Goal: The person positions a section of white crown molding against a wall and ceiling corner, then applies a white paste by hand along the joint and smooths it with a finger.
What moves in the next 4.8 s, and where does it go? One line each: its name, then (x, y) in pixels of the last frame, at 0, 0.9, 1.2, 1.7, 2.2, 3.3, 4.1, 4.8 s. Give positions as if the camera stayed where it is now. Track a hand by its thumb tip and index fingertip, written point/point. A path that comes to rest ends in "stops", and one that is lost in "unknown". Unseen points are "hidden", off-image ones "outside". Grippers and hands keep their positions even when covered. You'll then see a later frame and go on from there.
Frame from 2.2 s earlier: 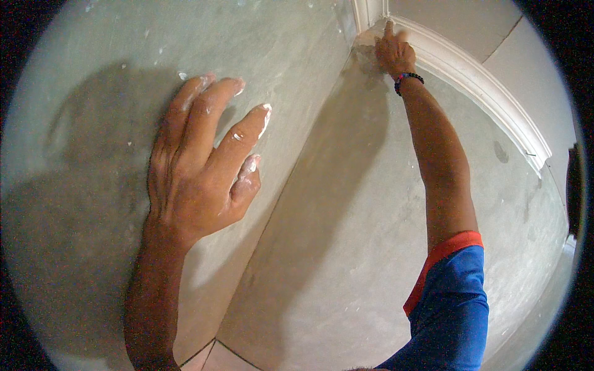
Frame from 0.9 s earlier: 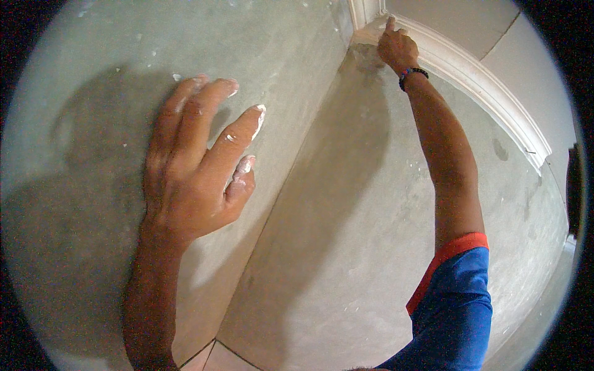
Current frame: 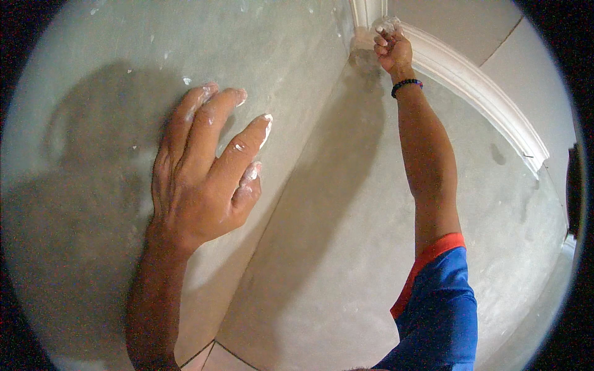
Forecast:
left hand: (238, 163)/(257, 120) (236, 165)/(255, 120) (238, 163)/(263, 121) (239, 162)/(263, 122) (239, 162)/(261, 120) (239, 163)/(260, 120) (238, 163)/(256, 120) (215, 154)/(232, 118)
right hand: (392, 28)/(384, 23) (376, 37)/(398, 24) (374, 45)/(389, 30) (374, 43)/(385, 24) (383, 44)/(390, 22) (367, 54)/(372, 49) (354, 49)/(361, 48) (400, 126)/(387, 110)

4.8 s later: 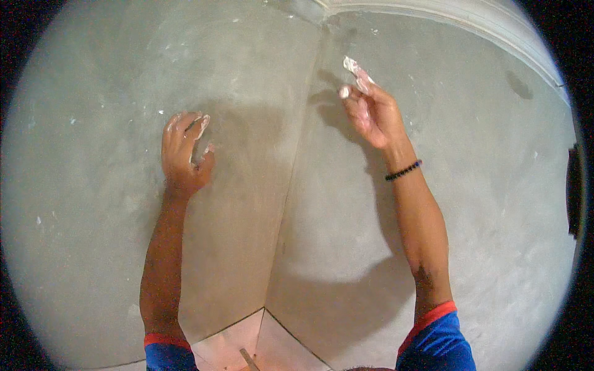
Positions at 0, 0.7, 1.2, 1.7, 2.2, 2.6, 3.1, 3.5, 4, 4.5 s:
lump of white paste: (350, 64) (399, 160) (390, 177) (383, 201) (374, 199) (398, 123) (529, 77) hidden hidden hidden
left hand: (205, 146)/(205, 121) (341, 145)/(398, 153) (334, 170)/(392, 174) (339, 182)/(383, 187) (331, 166)/(378, 192) (243, 117)/(217, 74) (192, 102)/(185, 71) (192, 105)/(188, 75) (189, 105)/(186, 77) (193, 106)/(194, 80)
right hand: (363, 80)/(348, 69) (425, 211)/(385, 162) (409, 206)/(403, 176) (395, 221)/(392, 189) (380, 220)/(368, 214) (404, 161)/(390, 125) (531, 104)/(525, 77) unknown

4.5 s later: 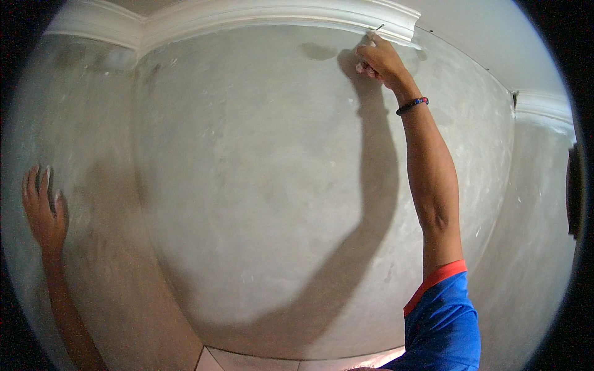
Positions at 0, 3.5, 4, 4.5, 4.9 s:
right hand: (359, 48)/(361, 41) outside (356, 273)/(351, 252) (387, 73)/(392, 58) (334, 44)/(332, 51)

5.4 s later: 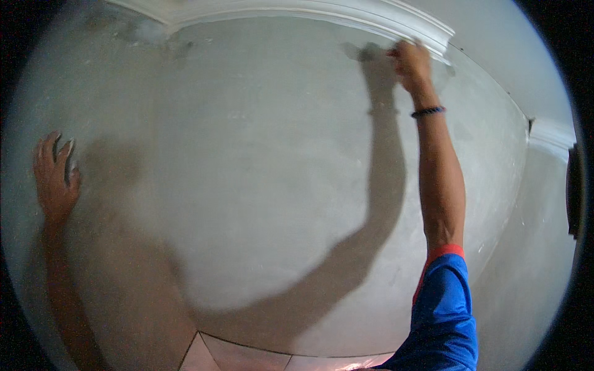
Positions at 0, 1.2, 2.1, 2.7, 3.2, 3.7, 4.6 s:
left hand: (63, 166)/(62, 142) (66, 159)/(68, 136) (66, 157)/(65, 137) (62, 159)/(61, 138) (61, 165)/(59, 145) (80, 146)/(80, 124) (84, 137)/(82, 112)
right hand: (394, 45)/(389, 49) (395, 16)/outside (461, 44)/(455, 42) (426, 31)/(431, 37) (422, 29)/(426, 37) (362, 3)/(369, 3) outside

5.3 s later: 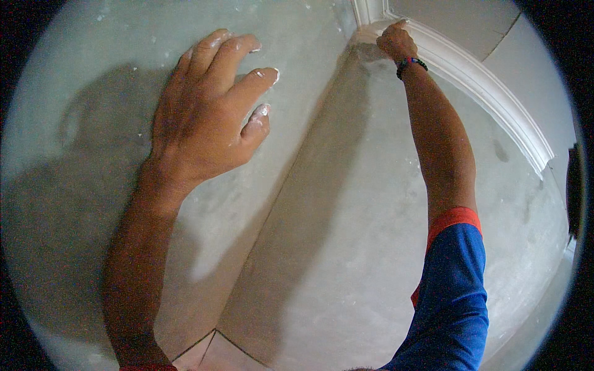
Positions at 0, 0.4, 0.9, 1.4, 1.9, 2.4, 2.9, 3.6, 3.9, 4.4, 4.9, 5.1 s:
lump of white paste: hidden hidden hidden hidden (520, 200) (552, 168) hidden hidden hidden hidden hidden hidden
right hand: (384, 35)/(396, 21) (415, 42)/(411, 15) (525, 135)/(524, 102) (542, 187)/(547, 172) (525, 226)/(516, 199) (551, 186)/(550, 170) (550, 151)/(547, 146) (547, 156)/(545, 153) (548, 139)/(544, 138) (552, 130)/(550, 131) (557, 142)/(552, 134) (550, 141)/(545, 137)

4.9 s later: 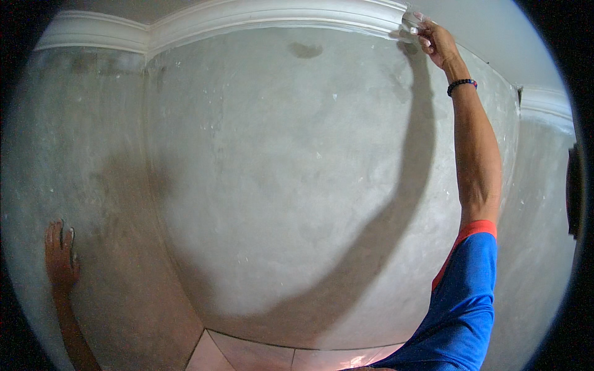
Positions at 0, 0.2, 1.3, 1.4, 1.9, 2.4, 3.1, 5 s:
lump of white paste: hidden hidden hidden hidden (215, 225) (252, 234) (275, 236) hidden
left hand: (67, 253)/(67, 231) (67, 251)/(67, 229) (68, 255)/(64, 229) (87, 253)/(79, 227) (162, 233)/(219, 213) (202, 224)/(256, 231) (253, 239)/(253, 211) (53, 260)/(29, 227)
right hand: (425, 20)/(414, 16) (415, 24)/(404, 24) (397, 35)/(395, 31) (407, 37)/(401, 28) (281, 239)/(246, 201) (283, 243)/(253, 222) (301, 241)/(282, 243) (289, 205)/(278, 187)

